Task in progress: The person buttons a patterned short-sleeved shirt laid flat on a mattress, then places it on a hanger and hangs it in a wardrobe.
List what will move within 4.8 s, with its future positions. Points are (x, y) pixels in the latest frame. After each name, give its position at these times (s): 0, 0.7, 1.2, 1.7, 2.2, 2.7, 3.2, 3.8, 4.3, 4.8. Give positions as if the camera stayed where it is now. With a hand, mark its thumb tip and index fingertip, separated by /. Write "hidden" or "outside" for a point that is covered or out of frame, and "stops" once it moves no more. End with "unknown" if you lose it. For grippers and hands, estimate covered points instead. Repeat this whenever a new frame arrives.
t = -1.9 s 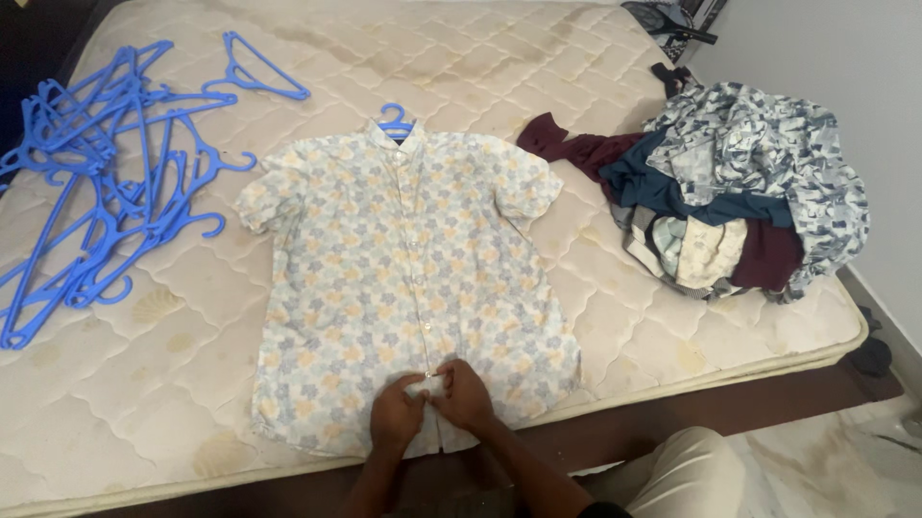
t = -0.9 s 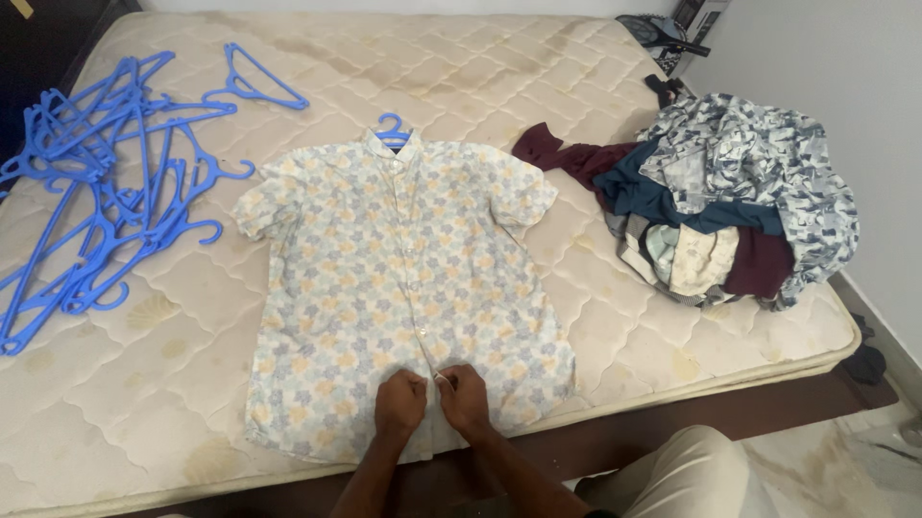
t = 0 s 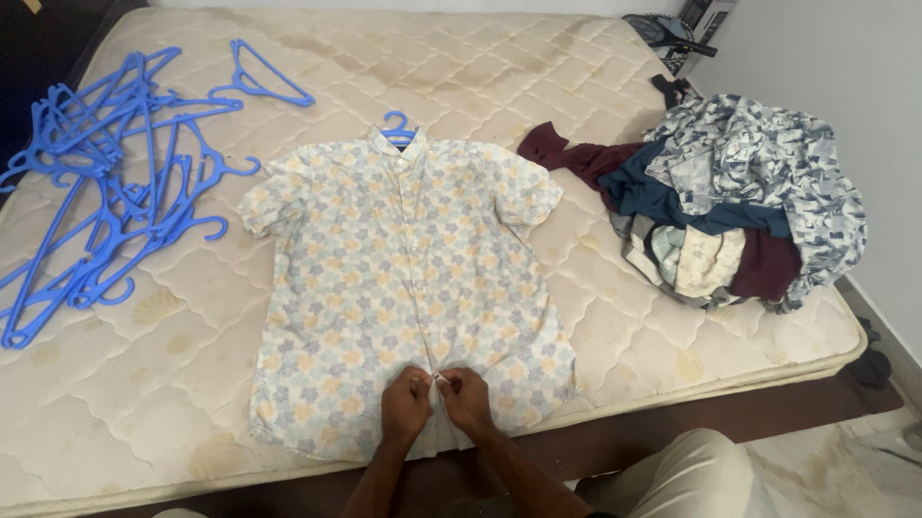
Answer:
left hand: (424, 380)/(427, 380) (424, 377)/(425, 375) (425, 374)/(422, 373) (421, 375)/(422, 374) (420, 381)/(427, 385) (422, 380)/(428, 383) (429, 380)/(423, 383) (423, 385)/(422, 384) (334, 389)/(309, 381) (265, 397)/(250, 404)
right hand: (440, 380)/(442, 376) (439, 376)/(438, 377) (431, 379)/(437, 381) (432, 382)/(437, 380) (432, 382)/(436, 378) (430, 382)/(436, 374) (435, 375)/(435, 377) (435, 378)/(432, 389) (509, 371)/(517, 351) (566, 357)/(577, 358)

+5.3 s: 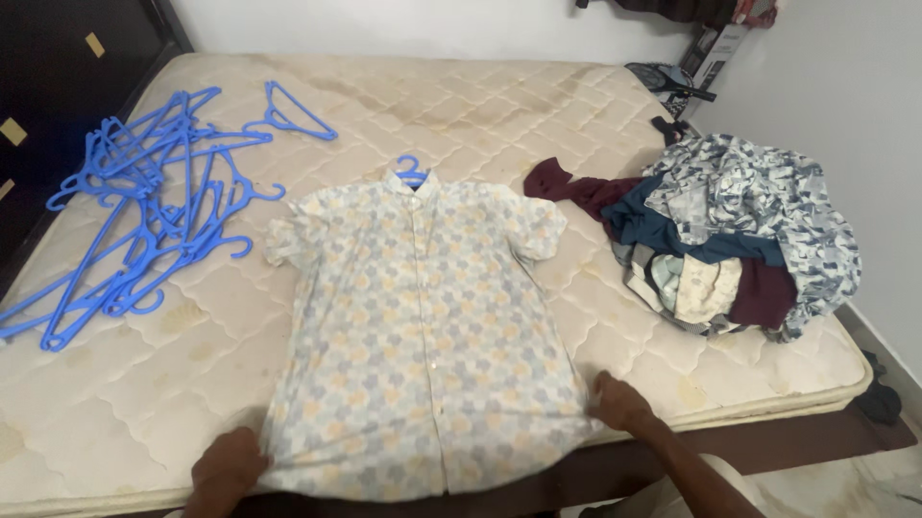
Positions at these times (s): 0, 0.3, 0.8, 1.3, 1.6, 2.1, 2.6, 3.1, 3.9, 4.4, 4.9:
floral short-sleeved shirt on a blue hanger: (424, 331) (427, 367) (429, 359) (429, 359) (429, 359) (429, 359) (429, 359) (434, 361) (432, 358) (427, 351) (424, 333)
left hand: (268, 455)/(249, 446) (271, 497)/(261, 487) (303, 398)/(283, 389) (354, 325)/(351, 298) (362, 305)/(356, 257) (365, 295)/(366, 227) (366, 280)/(365, 224) (346, 231)/(341, 205) (351, 233)/(328, 224) (350, 214)/(352, 201) (320, 155)/(326, 133)
right hand: (586, 409)/(596, 392) (598, 483)/(604, 469) (541, 361)/(553, 350) (493, 315)/(493, 284) (488, 295)/(484, 250) (488, 287)/(473, 229) (481, 279)/(472, 225) (473, 230)/(472, 194) (468, 230)/(473, 208) (467, 222)/(468, 197) (475, 166)/(482, 143)

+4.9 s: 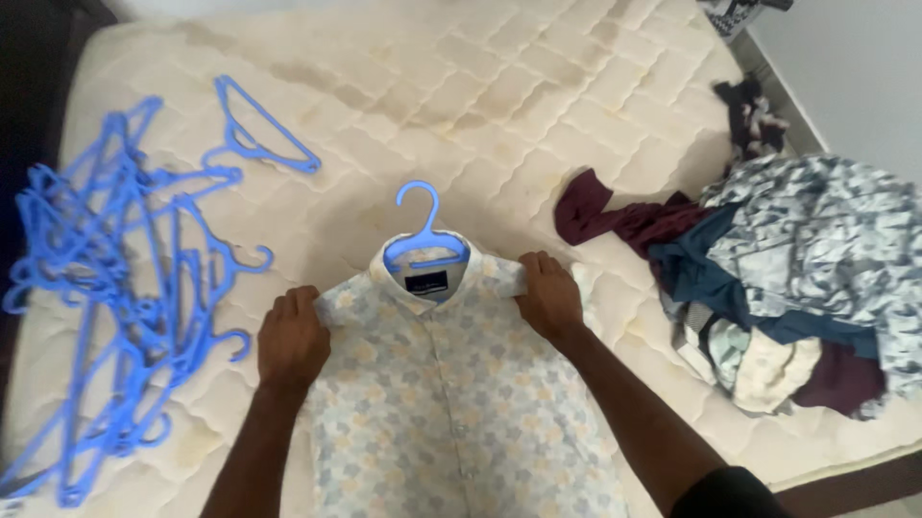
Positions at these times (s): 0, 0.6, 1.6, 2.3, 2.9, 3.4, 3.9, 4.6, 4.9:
floral short-sleeved shirt on a blue hanger: (458, 417) (437, 386) (267, 348) (241, 334) outside outside outside hidden hidden
left hand: (315, 325)/(317, 295) (229, 241)/(180, 186) unknown
right hand: (516, 295)/(524, 264) (559, 195)/(574, 139) unknown

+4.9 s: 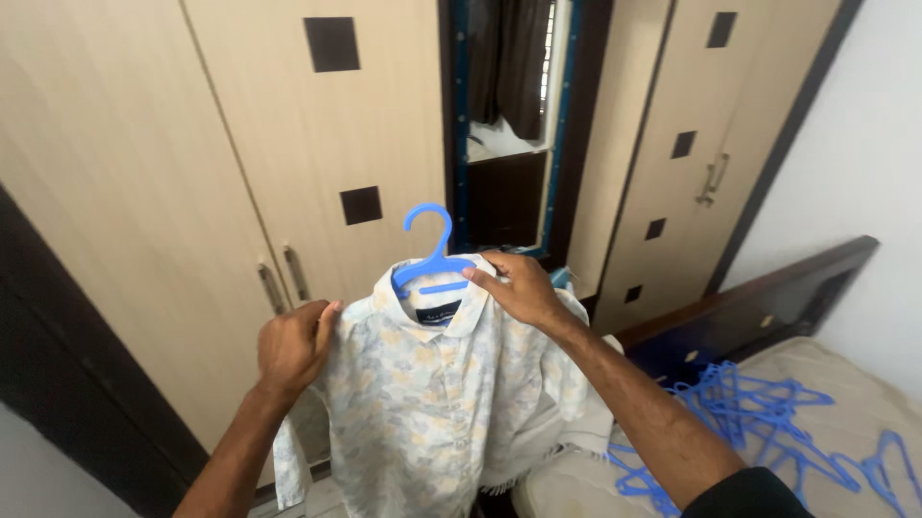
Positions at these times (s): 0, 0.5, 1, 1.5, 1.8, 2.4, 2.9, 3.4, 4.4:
floral short-sleeved shirt on a blue hanger: (425, 410) (377, 423) (319, 424) (281, 425) (273, 422) (242, 424) (253, 417) (248, 421) (275, 425)
wooden wardrobe door with dark squares: (343, 165) (343, 165) (343, 165) (343, 165) (343, 165) (400, 215) stops
left hand: (341, 306)/(333, 311) (329, 335)/(317, 326) (258, 348)/(234, 330) (212, 371)/(195, 348) (202, 376)/(203, 374) (207, 377)/(207, 375) (201, 385)/(202, 386) (206, 395)/(206, 395) (198, 433)/(203, 421)
right hand: (467, 272)/(466, 263) (386, 301)/(382, 275) (318, 309)/(309, 298) (270, 331)/(267, 326) (272, 333)/(270, 338) (332, 324)/(343, 329) (312, 326)/(332, 339) (315, 323)/(337, 331) (315, 312)/(342, 315)

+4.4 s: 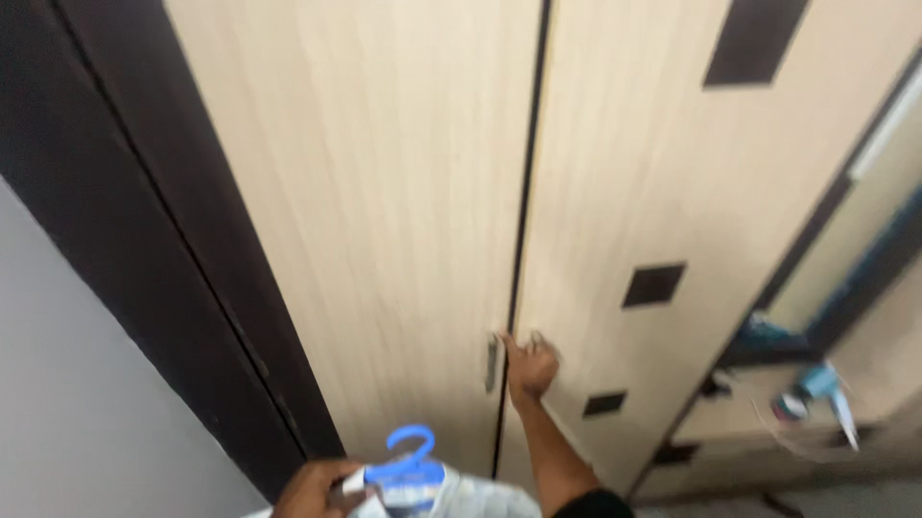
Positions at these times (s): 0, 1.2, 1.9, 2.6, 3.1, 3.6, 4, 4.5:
floral short-sleeved shirt on a blue hanger: (454, 501) (511, 517) outside outside (498, 461) (557, 421) (586, 406) (597, 376)
wooden wardrobe door with dark squares: (663, 237) (720, 263) (813, 317) (813, 317) (852, 303) (914, 294) outside outside
left hand: (369, 490)/(372, 467) (492, 458)/(493, 440) (509, 460)/(510, 445) (467, 436)/(458, 409) (507, 380)/(501, 355) (560, 330)/(556, 308) (596, 288)/(593, 269) (552, 236)/(553, 217)
right hand: (500, 335)/(529, 342) (604, 416)/(641, 419) outside/(604, 453) (616, 401)/(669, 346) (658, 361)/(745, 349) (674, 325)/(739, 289) (624, 301)/(656, 269) (624, 272)/(658, 256)

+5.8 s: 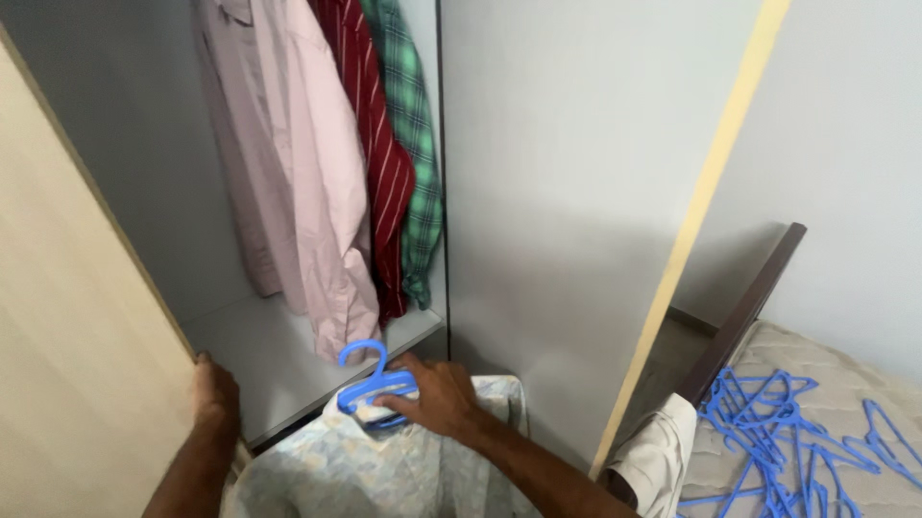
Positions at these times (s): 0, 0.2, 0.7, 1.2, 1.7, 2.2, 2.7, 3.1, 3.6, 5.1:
floral short-sleeved shirt on a blue hanger: (389, 472) (389, 467) (372, 481) (383, 510) outside outside outside outside outside (183, 451)
plain wooden wardrobe door: (72, 345) (92, 336) (12, 363) outside outside hidden outside hidden hidden hidden
left hand: (231, 408)/(217, 381) (234, 407)/(220, 378) (226, 417)/(217, 399) (234, 461)/(232, 437) outside/(194, 423) outside outside outside outside outside
right hand: (377, 405)/(395, 367) (381, 402)/(399, 368) (369, 409)/(390, 374) (349, 417)/(375, 379) (341, 472)/(346, 402) outside/(341, 466) outside outside outside (205, 294)/(208, 282)

